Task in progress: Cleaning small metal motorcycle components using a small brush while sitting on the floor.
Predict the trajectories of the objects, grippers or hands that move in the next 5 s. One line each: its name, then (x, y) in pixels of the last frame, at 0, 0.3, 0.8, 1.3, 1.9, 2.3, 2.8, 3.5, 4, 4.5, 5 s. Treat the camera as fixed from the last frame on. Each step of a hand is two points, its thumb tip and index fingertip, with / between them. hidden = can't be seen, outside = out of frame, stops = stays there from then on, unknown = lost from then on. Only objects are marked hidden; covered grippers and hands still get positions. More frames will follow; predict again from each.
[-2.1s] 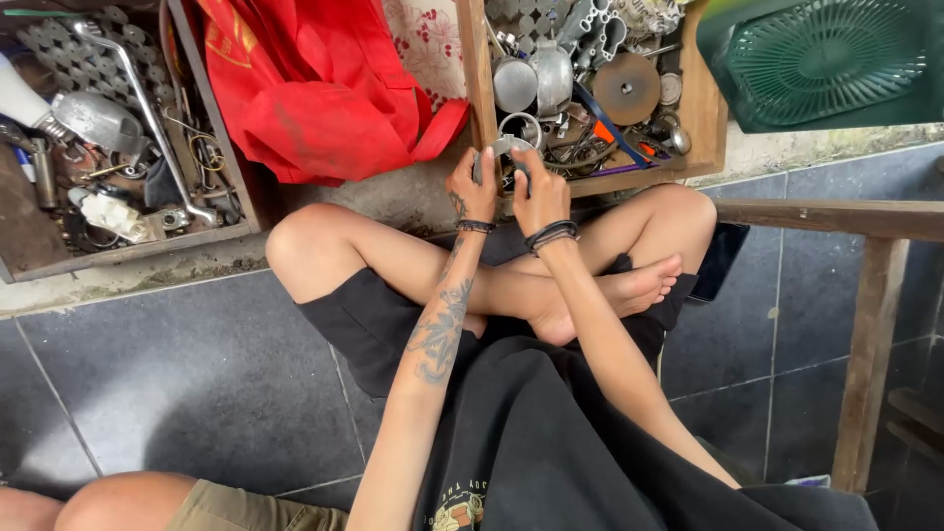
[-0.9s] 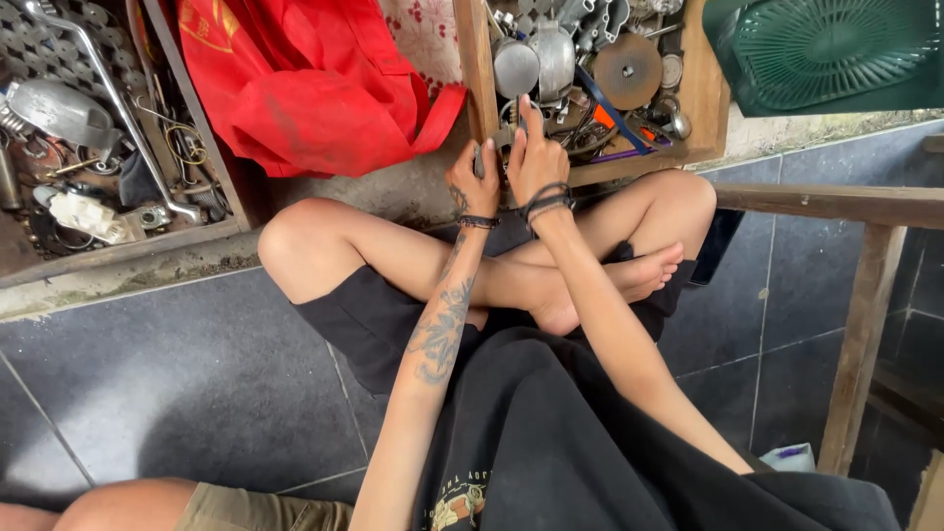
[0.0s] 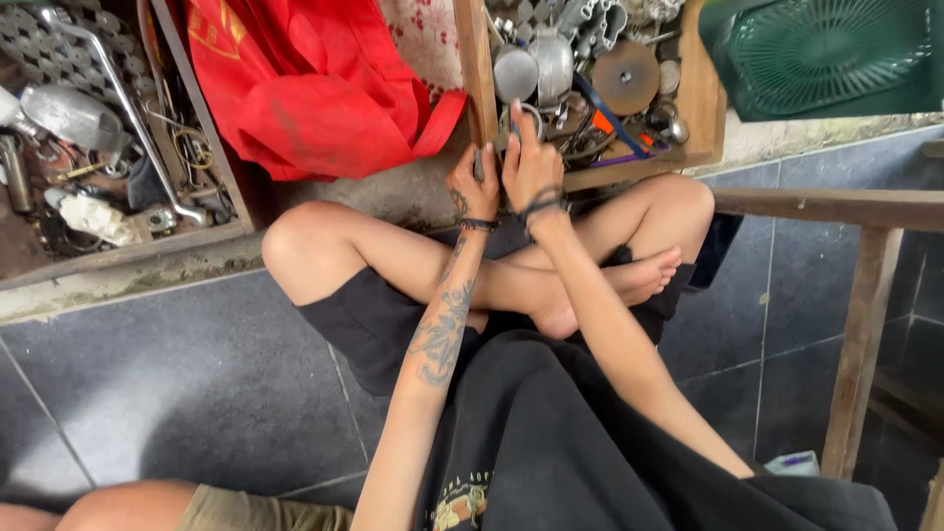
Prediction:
flat notched metal ring: (501, 161) (503, 159) (516, 174) (518, 175) (520, 181) (534, 183) (534, 183) (534, 183) (534, 183) (525, 160) (527, 155)
small black-handled wire brush: (515, 142) (511, 138) (629, 199) (603, 204) (600, 211) (599, 215) (594, 210) (595, 211) (568, 233) (557, 215) (551, 205)
left hand: (485, 141)/(483, 176) (489, 142)/(484, 174) (471, 141)/(470, 151) (511, 184)/(480, 166) (498, 165)/(503, 146) (451, 343)/(523, 341) (521, 308)/(559, 278) (556, 227)/(549, 193) (482, 164)/(465, 150) (500, 144)/(487, 137) (503, 144)/(494, 145)
right hand: (514, 136)/(510, 105) (513, 138)/(506, 105) (644, 167)/(648, 148) (612, 177)/(611, 166) (605, 185)/(601, 173) (606, 182)/(597, 174) (601, 179)/(593, 173) (597, 183)/(594, 172) (569, 218)/(584, 173) (559, 214)/(551, 180) (555, 202)/(547, 171)

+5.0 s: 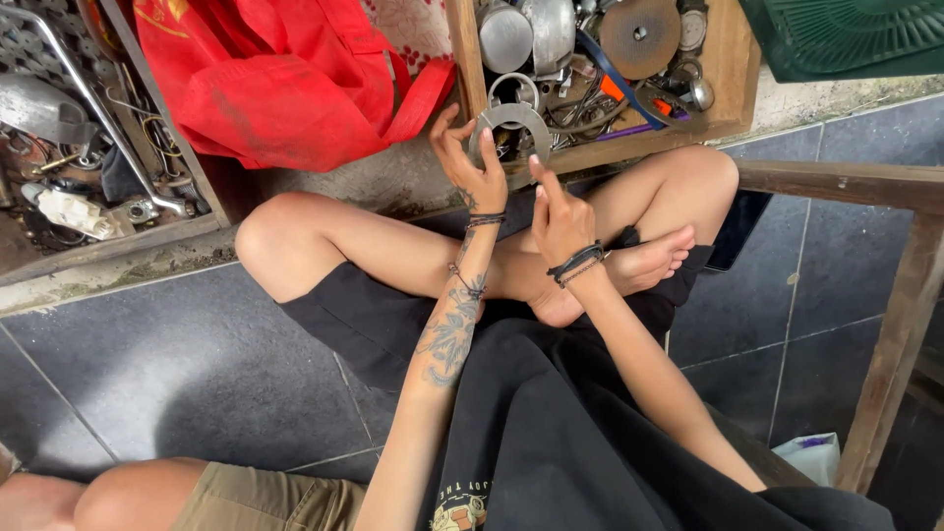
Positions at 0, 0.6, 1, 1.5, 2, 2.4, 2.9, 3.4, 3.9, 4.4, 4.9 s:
small black-handled wire brush: (541, 196) (551, 177) (551, 201) (548, 161) (548, 201) (552, 190) (539, 144) (552, 157) (561, 144) (530, 132) (537, 136)
right hand: (546, 193)/(536, 158) (552, 163)/(538, 131) (553, 196)/(543, 162) (556, 152)/(547, 118) (551, 196)/(544, 164) (556, 183)/(546, 152) (543, 140)/(528, 108) (553, 153)/(532, 132) (562, 138)/(538, 130) (532, 128)/(513, 98) (535, 131)/(532, 99)

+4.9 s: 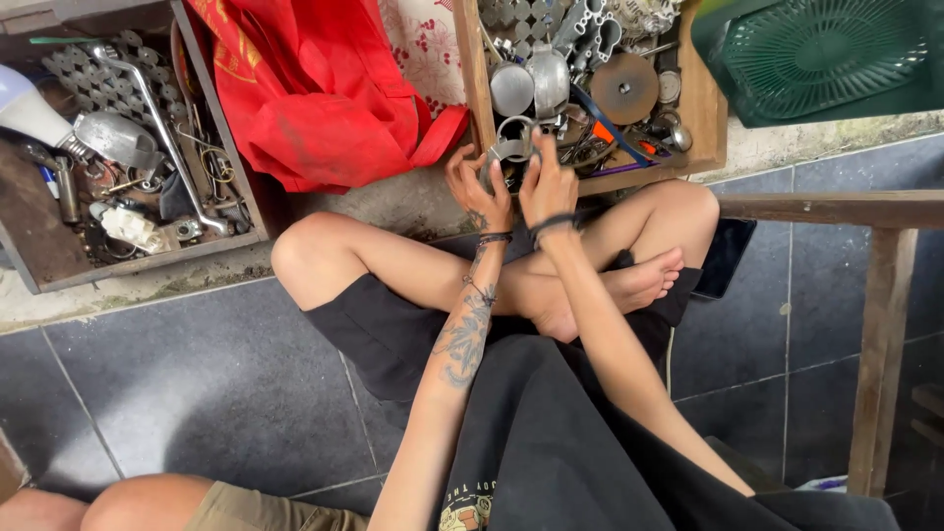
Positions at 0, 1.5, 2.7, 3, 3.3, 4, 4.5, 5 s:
small black-handled wire brush: (537, 162) (547, 171) (546, 219) (540, 225) (542, 221) (552, 186) (547, 204) (557, 188)
right hand: (535, 158)/(532, 131) (548, 165)/(528, 149) (545, 214)/(536, 187) (541, 220)/(534, 194) (543, 217)/(539, 190) (551, 179)/(548, 151) (549, 199)/(542, 174) (556, 186)/(537, 167)

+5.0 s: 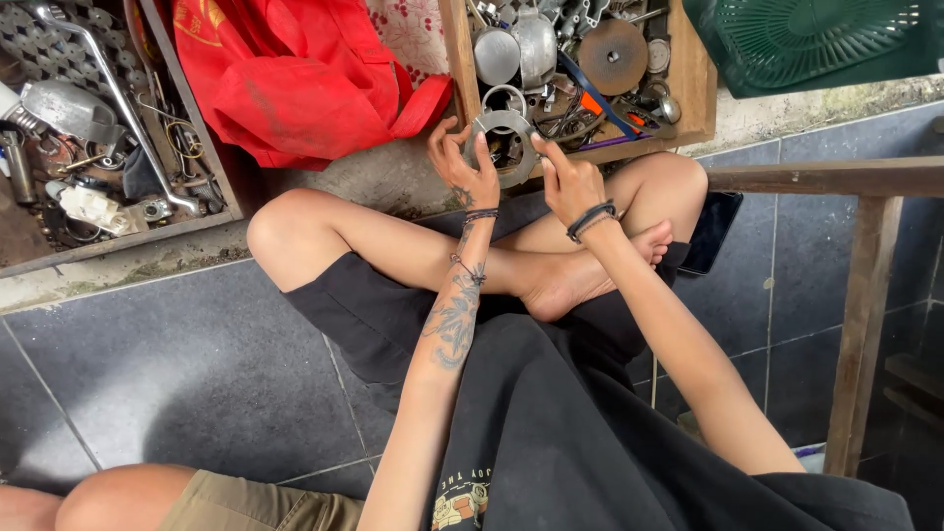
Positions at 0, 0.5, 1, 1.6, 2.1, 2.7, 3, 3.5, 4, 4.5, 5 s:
small black-handled wire brush: (549, 164) (558, 178) (597, 105) (566, 119) (565, 119) (567, 119) (576, 109) (608, 127) (615, 126) (624, 126) (562, 140)
left hand: (477, 131)/(475, 133) (480, 133)/(476, 135) (483, 135)/(475, 136) (484, 133)/(475, 136) (482, 134)/(474, 137) (482, 135)/(473, 136) (481, 134)/(473, 137) (483, 137)/(472, 135) (490, 178)/(457, 167) (478, 160)/(470, 140) (489, 150)/(458, 133)
right hand: (548, 161)/(529, 142) (562, 180)/(544, 157) (545, 142)/(565, 118) (525, 188)/(541, 158) (519, 188)/(537, 159) (526, 185)/(544, 158) (525, 171)/(543, 143) (580, 125)/(593, 133) (591, 119)/(598, 110) (598, 116)/(602, 106) (537, 129)/(539, 120)

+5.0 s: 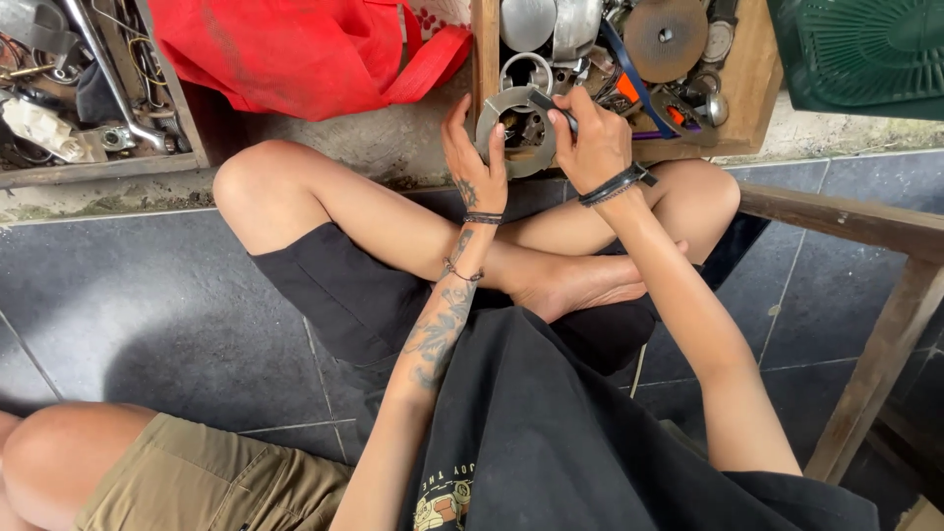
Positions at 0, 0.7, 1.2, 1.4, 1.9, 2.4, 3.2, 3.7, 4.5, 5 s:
small black-handled wire brush: (586, 133) (627, 93) (599, 128) (604, 124) (598, 127) (585, 136) (559, 133) (567, 155) (535, 115) (529, 133)
left hand: (500, 126)/(467, 99) (509, 129)/(486, 124) (504, 116)/(490, 111) (472, 130)/(454, 115) (531, 152)/(475, 127) (500, 133)/(487, 126) (490, 121)/(471, 104) (487, 121)/(473, 97) (495, 124)/(482, 104) (490, 125)/(490, 101)
right hand: (559, 113)/(564, 104) (613, 75)/(619, 65) (579, 126)/(577, 110) (583, 111)/(589, 94) (576, 124)/(581, 99) (573, 127)/(561, 95) (551, 126)/(528, 97) (548, 146)/(527, 127) (537, 114)/(539, 69) (525, 126)/(526, 95)

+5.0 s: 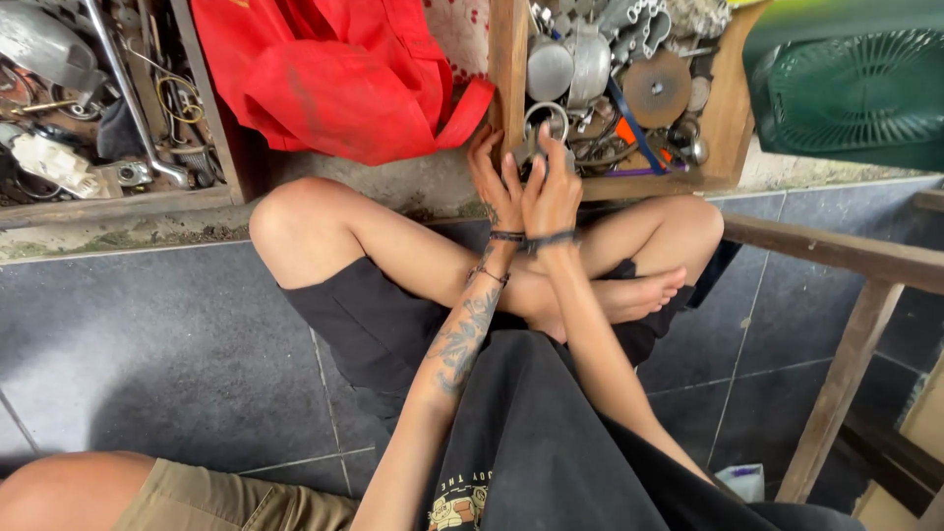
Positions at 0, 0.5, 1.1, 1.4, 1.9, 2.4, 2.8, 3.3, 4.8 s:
flat notched metal ring: (531, 173) (546, 164) (536, 159) (534, 162) (536, 164) (530, 166) (537, 153) (536, 153) (543, 160)
small black-handled wire brush: (543, 162) (533, 167) (523, 189) (528, 180) (520, 189) (535, 161) (523, 176) (521, 191) (527, 210)
left hand: (504, 155)/(502, 131) (505, 155)/(504, 128) (490, 148)/(485, 119) (479, 159)/(481, 119) (494, 147)/(489, 111) (520, 192)/(472, 157) (515, 185)/(453, 151) (511, 181)/(443, 145) (528, 194)/(503, 143)
right hand: (540, 156)/(541, 128) (530, 164)/(526, 133) (516, 182)/(501, 163) (527, 179)/(518, 164) (518, 185)/(499, 170) (540, 151)/(521, 130) (524, 172)/(507, 150) (524, 186)/(503, 170) (528, 209)/(518, 181)

